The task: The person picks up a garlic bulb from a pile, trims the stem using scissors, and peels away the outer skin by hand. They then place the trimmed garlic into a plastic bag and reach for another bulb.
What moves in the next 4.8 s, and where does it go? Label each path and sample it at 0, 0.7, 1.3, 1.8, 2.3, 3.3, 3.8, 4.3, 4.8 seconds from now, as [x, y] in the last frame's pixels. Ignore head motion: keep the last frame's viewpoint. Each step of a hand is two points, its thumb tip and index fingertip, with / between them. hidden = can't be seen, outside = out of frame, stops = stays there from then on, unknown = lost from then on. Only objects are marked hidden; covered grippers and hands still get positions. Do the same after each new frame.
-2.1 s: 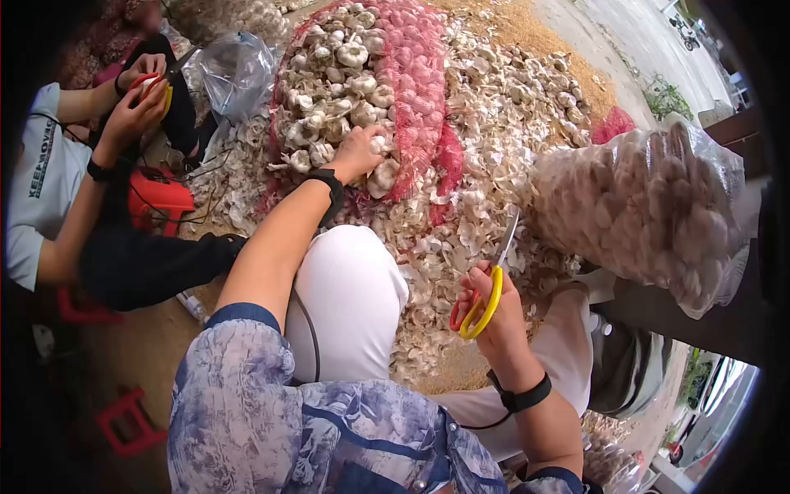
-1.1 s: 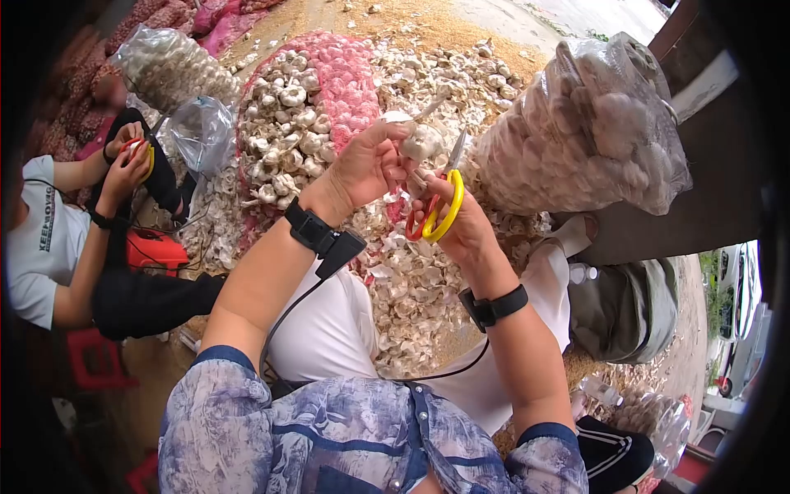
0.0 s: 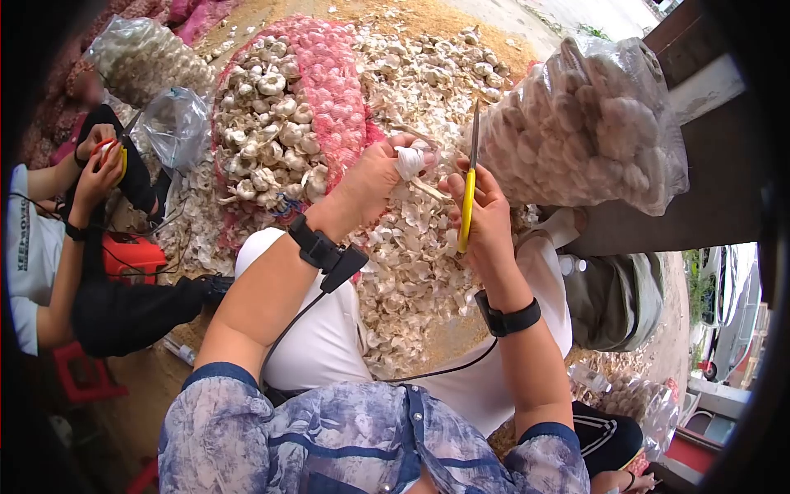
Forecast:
scissors with yellow and red handles: [470, 179] [451, 196] [472, 189] [485, 188] [485, 190] [532, 189] [521, 185] [493, 188] [490, 178]
small white garlic bulb: [425, 154] [412, 144] [417, 150] [460, 184] [459, 182] [603, 107] hidden hidden hidden
white garlic bulb with loose skin: [409, 162] [410, 161] [410, 168] [419, 179] [457, 159] [577, 104] [535, 106] [439, 185] [432, 170]
left hand: [430, 159]/[434, 148] [422, 155]/[417, 136] [425, 165]/[418, 140] [446, 188]/[453, 167] [449, 183]/[453, 177] [590, 112]/[617, 94] [570, 97]/[562, 82] [438, 149]/[449, 164] [426, 152]/[441, 175]
right hand: [452, 176]/[457, 168] [437, 208]/[460, 188] [451, 186]/[459, 187] [476, 175]/[460, 181] [473, 175]/[464, 182] [540, 173]/[508, 170] [511, 172]/[497, 174] [464, 186]/[477, 180] [459, 176]/[476, 165]

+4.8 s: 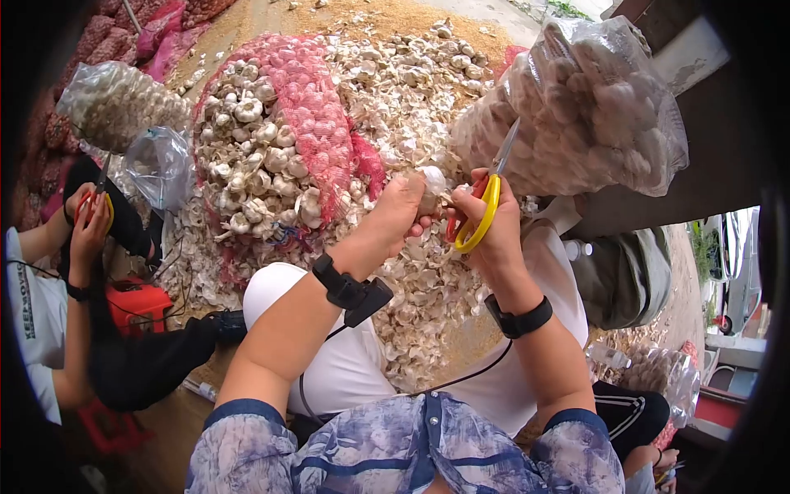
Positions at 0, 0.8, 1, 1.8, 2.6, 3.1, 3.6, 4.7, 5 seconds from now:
scissors with yellow and red handles: [490, 185] [434, 226] [431, 223] [476, 188] [480, 187] [485, 196] [488, 203] [488, 197] [484, 196]
white garlic bulb with loose skin: [428, 184] [370, 167] [385, 172] [417, 189] [441, 194] [449, 200] [457, 205] [460, 196] [457, 199]
left hand: [420, 167]/[438, 187] [342, 142]/[384, 160] [362, 144]/[397, 168] [403, 165]/[425, 181] [438, 192]/[449, 190] [435, 215]/[444, 191] [437, 200]/[437, 193] [436, 198]/[447, 191] [436, 201]/[439, 192]
right hand: [458, 188]/[474, 173] [405, 251]/[437, 213] [403, 247]/[435, 211] [444, 196]/[459, 186] [453, 196]/[463, 182] [464, 191]/[467, 190] [465, 195]/[474, 195] [459, 210]/[473, 184] [457, 211]/[469, 184]

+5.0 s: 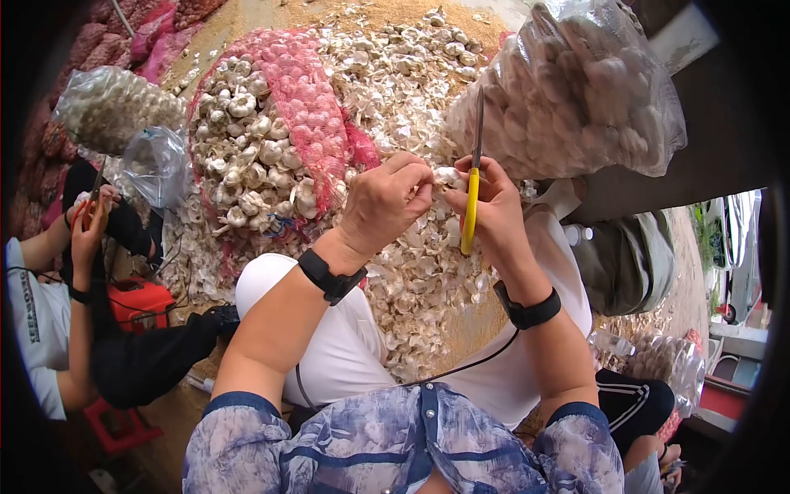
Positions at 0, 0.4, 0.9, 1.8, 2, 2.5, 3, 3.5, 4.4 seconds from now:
scissors with yellow and red handles: [474, 177] [472, 179] [469, 186] [483, 176] [476, 177] [481, 176] [490, 175] [492, 171] [477, 178]
white garlic bulb with loose skin: [447, 180] [435, 192] [445, 196] [444, 183] [440, 188] [440, 190] [450, 187] [450, 187] [430, 200]
left hand: [425, 183]/[427, 174] [398, 155]/[399, 154] [436, 192]/[440, 184] [428, 184]/[433, 180] [423, 188]/[429, 183] [422, 191]/[427, 185] [437, 192]/[433, 177] [421, 179]/[415, 182] [425, 180]/[429, 184]
right hand: [447, 193]/[459, 166] [445, 202]/[449, 174] [445, 200]/[450, 173] [455, 192]/[464, 153] [449, 197]/[458, 160] [453, 190]/[460, 157] [465, 182]/[471, 159] [475, 170]/[469, 153] [452, 186]/[458, 163]

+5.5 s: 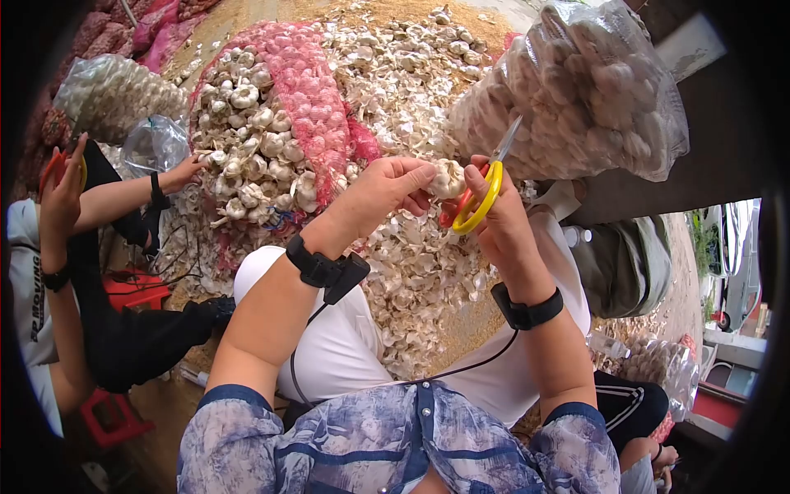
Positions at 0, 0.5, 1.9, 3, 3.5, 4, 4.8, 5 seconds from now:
scissors with yellow and red handles: [491, 172] [482, 174] [491, 168] [449, 181] [469, 174] [496, 168] [493, 168] [486, 169]
white garlic bulb with loose skin: [446, 179] [438, 185] [448, 177] [435, 185] [444, 185] [457, 180] [455, 187] [455, 192]
left hand: [429, 167]/[442, 179] [420, 163]/[426, 168] [440, 188]/[434, 189] [433, 178]/[428, 198] [431, 181]/[430, 193] [442, 172]/[435, 179] [444, 182]/[448, 169] [437, 195]/[444, 179]
right hand: [469, 171]/[473, 162] [463, 174]/[471, 162] [451, 187]/[481, 149] [444, 202]/[458, 162] [450, 190]/[471, 156] [471, 186]/[487, 158] [473, 190]/[482, 160] [466, 193]/[474, 161]

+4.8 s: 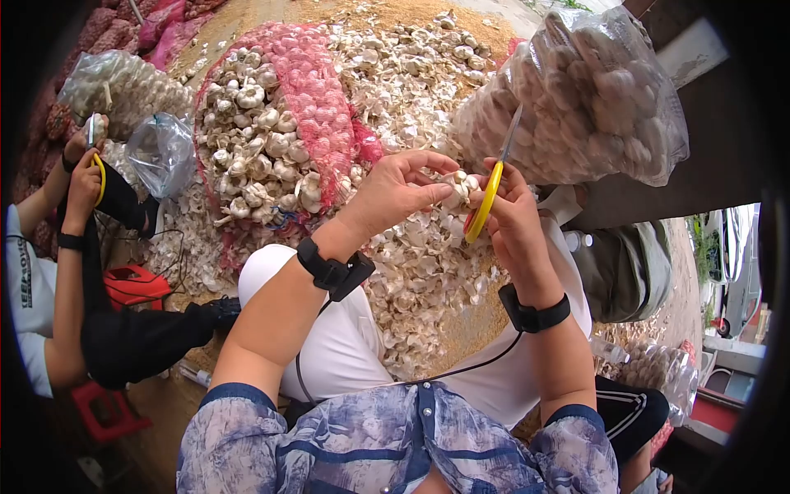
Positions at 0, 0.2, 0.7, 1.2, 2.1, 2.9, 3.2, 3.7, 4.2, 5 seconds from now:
white garlic bulb with loose skin: [459, 189] [459, 194] [454, 193] [462, 180] [465, 182] [464, 179] [462, 182] [469, 175] [456, 180] [451, 196]
left hand: [449, 184]/[452, 171] [441, 197]/[449, 181] [427, 175]/[424, 177] [457, 189]/[447, 188] [442, 189]/[442, 189] [450, 180]/[447, 169] [448, 184]/[444, 176] [425, 188]/[422, 181] [447, 186]/[452, 179] [489, 196]/[481, 181]
right hand: [477, 192]/[485, 163] [470, 195]/[478, 164] [474, 196]/[477, 162] [471, 187]/[492, 153] [490, 185]/[486, 159] [478, 183]/[491, 163] [474, 185]/[490, 165] [491, 176]/[496, 166] [481, 181]/[493, 161] [482, 187]/[496, 164]

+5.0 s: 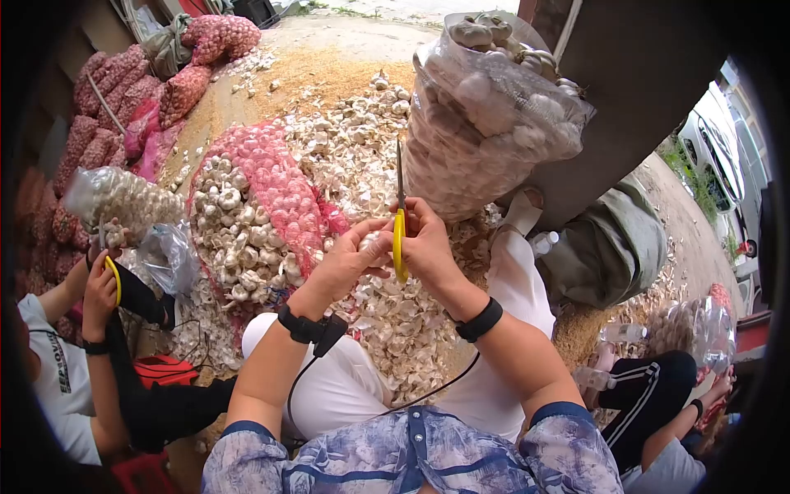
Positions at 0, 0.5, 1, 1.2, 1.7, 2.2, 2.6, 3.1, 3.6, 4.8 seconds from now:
scissors with yellow and red handles: [400, 217] [390, 233] [380, 237] [391, 232] [391, 235] [385, 234] [394, 225] [423, 216] [392, 244] [403, 219]
white garlic bulb with loose skin: [377, 245] [468, 13] [470, 33] [470, 33] hidden hidden hidden hidden hidden hidden
garlic bulb with thick stem: hidden hidden hidden hidden hidden [282, 256] [281, 211] [374, 242] [331, 225] [356, 228]
left hand: [387, 236]/[391, 225] [504, 27]/outside [470, 85]/[456, 42] [327, 153]/[315, 119] [281, 280]/[273, 264] [289, 262]/[277, 255] [267, 182]/[294, 192] [389, 233]/[390, 236] [302, 209]/[345, 218] [342, 209]/[361, 214]
right hand: [379, 231]/[392, 208] [370, 248]/[377, 230] [365, 254]/[373, 235] [372, 247]/[380, 230] [373, 244]/[383, 232] [367, 244]/[376, 232] [374, 227]/[381, 220] [405, 228]/[409, 218] [368, 258]/[389, 234] [376, 229]/[393, 221]

